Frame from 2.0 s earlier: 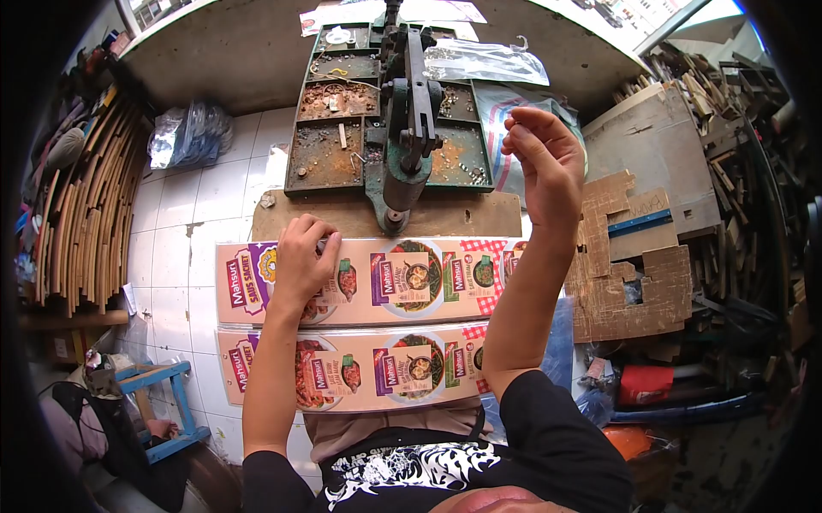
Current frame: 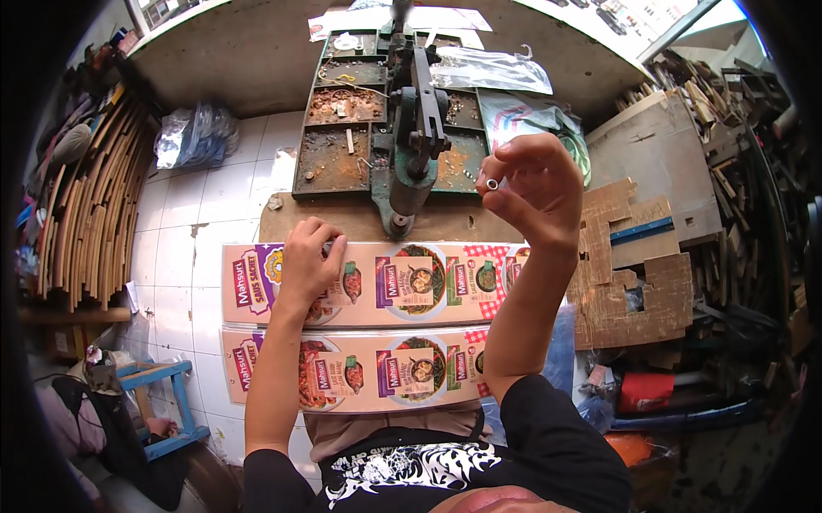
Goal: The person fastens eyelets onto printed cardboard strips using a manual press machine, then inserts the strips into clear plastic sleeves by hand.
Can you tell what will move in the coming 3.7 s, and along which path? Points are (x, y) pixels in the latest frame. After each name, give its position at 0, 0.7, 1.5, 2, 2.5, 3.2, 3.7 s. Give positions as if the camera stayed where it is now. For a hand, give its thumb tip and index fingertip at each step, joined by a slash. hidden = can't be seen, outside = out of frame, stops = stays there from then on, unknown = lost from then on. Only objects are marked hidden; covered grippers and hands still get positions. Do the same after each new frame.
small metal ring nut: (492, 185) (465, 158) (454, 145) (458, 137) (462, 143) (449, 142) (450, 143)
right hand: (484, 200)/(497, 153) (463, 173)/(472, 151) (456, 160)/(467, 140) (460, 151)/(463, 130) (459, 157)/(466, 133) (449, 157)/(456, 134) (451, 159)/(456, 134)

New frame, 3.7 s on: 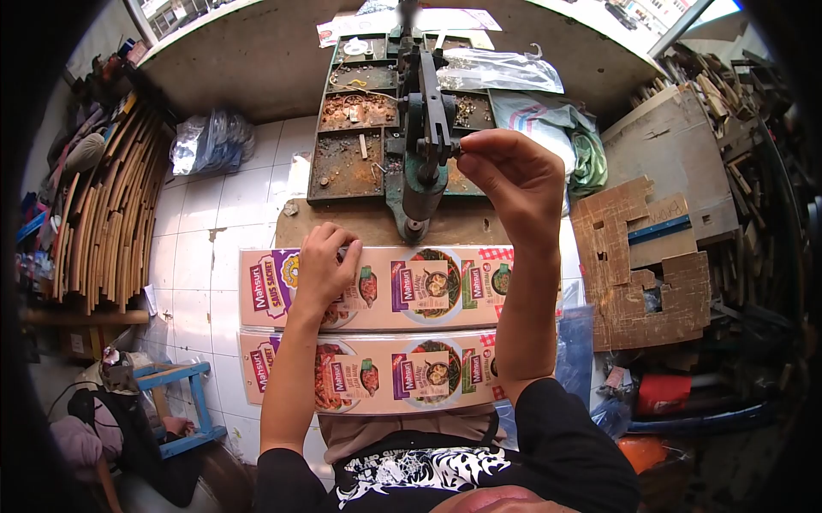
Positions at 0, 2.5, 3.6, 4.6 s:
right hand: (459, 165)/(463, 139) (454, 156)/(464, 147) (507, 126)/(486, 118) (453, 153)/(455, 139)

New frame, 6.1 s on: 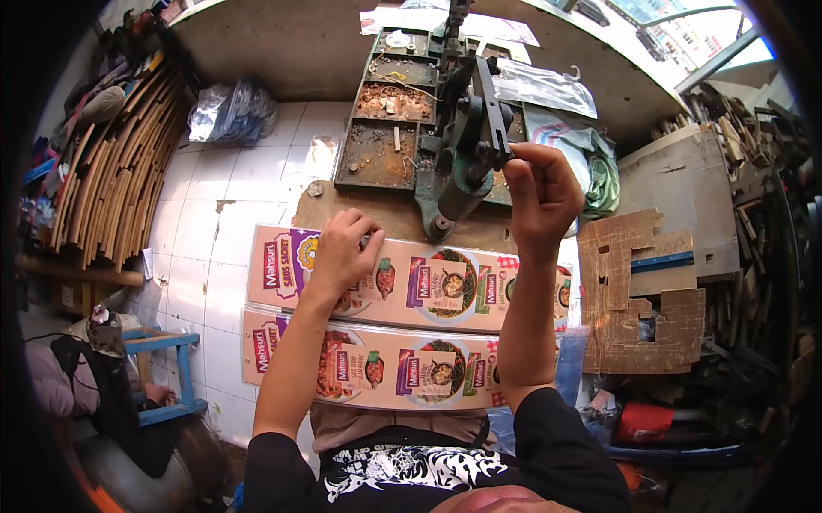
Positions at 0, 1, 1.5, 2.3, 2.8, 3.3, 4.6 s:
right hand: (506, 159)/(509, 148) (518, 154)/(508, 154) (513, 156)/(506, 157) (506, 157)/(511, 155) (508, 154)/(512, 150) (539, 156)/(533, 157) (516, 182)/(506, 179)

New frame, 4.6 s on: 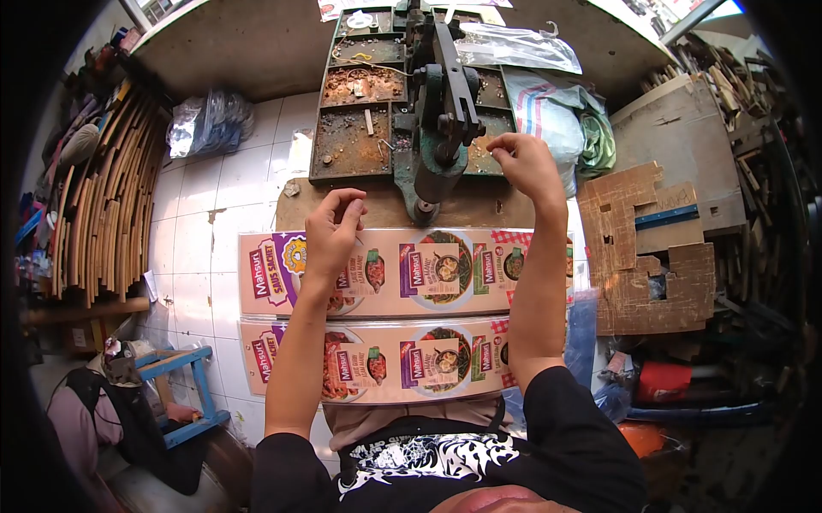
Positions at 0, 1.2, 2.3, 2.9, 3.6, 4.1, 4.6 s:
right hand: (501, 151)/(491, 148) (502, 161)/(483, 157) (495, 167)/(478, 165) (505, 127)/(509, 129) (500, 152)/(501, 149) (496, 152)/(496, 148) (497, 131)/(492, 128)

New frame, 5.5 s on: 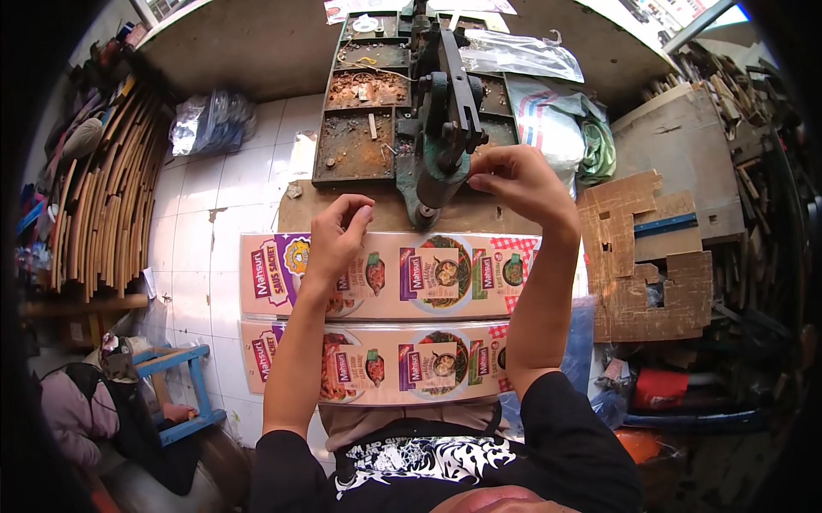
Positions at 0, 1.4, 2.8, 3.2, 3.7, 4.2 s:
printed cardboard strip with grey back in clear sleeve: (406, 274) (406, 274) (412, 272) (411, 272) (422, 276) (447, 343)
right hand: (474, 182)/(470, 174) (447, 194)/(439, 185) (584, 264)/(580, 258) (569, 282)/(574, 280) (591, 278)/(583, 277) (648, 379)/(653, 369)

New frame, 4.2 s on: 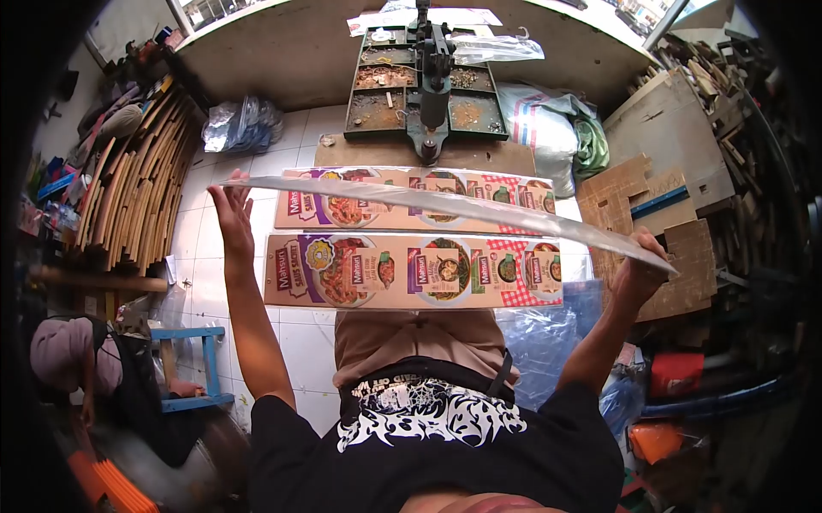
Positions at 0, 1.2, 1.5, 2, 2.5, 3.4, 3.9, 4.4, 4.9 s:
printed cardboard strip with grey back in clear sleeve: (443, 205) (473, 252) (467, 234) (461, 227) (462, 224) (465, 228) (464, 228) (465, 229) (452, 215)
left hand: (212, 187)/(240, 168) (420, 180)/(416, 161) (413, 168)/(417, 167) (408, 165)/(409, 158) (407, 163)/(409, 158) (397, 160)/(412, 165) stops
right hand: (631, 244)/(634, 235) (532, 273)/(520, 293) (523, 248)/(514, 271) (514, 234)/(511, 258) (514, 236)/(512, 261) (515, 238)/(516, 267) (514, 236)/(515, 265) (517, 240)/(522, 269) (540, 227)/(533, 235)

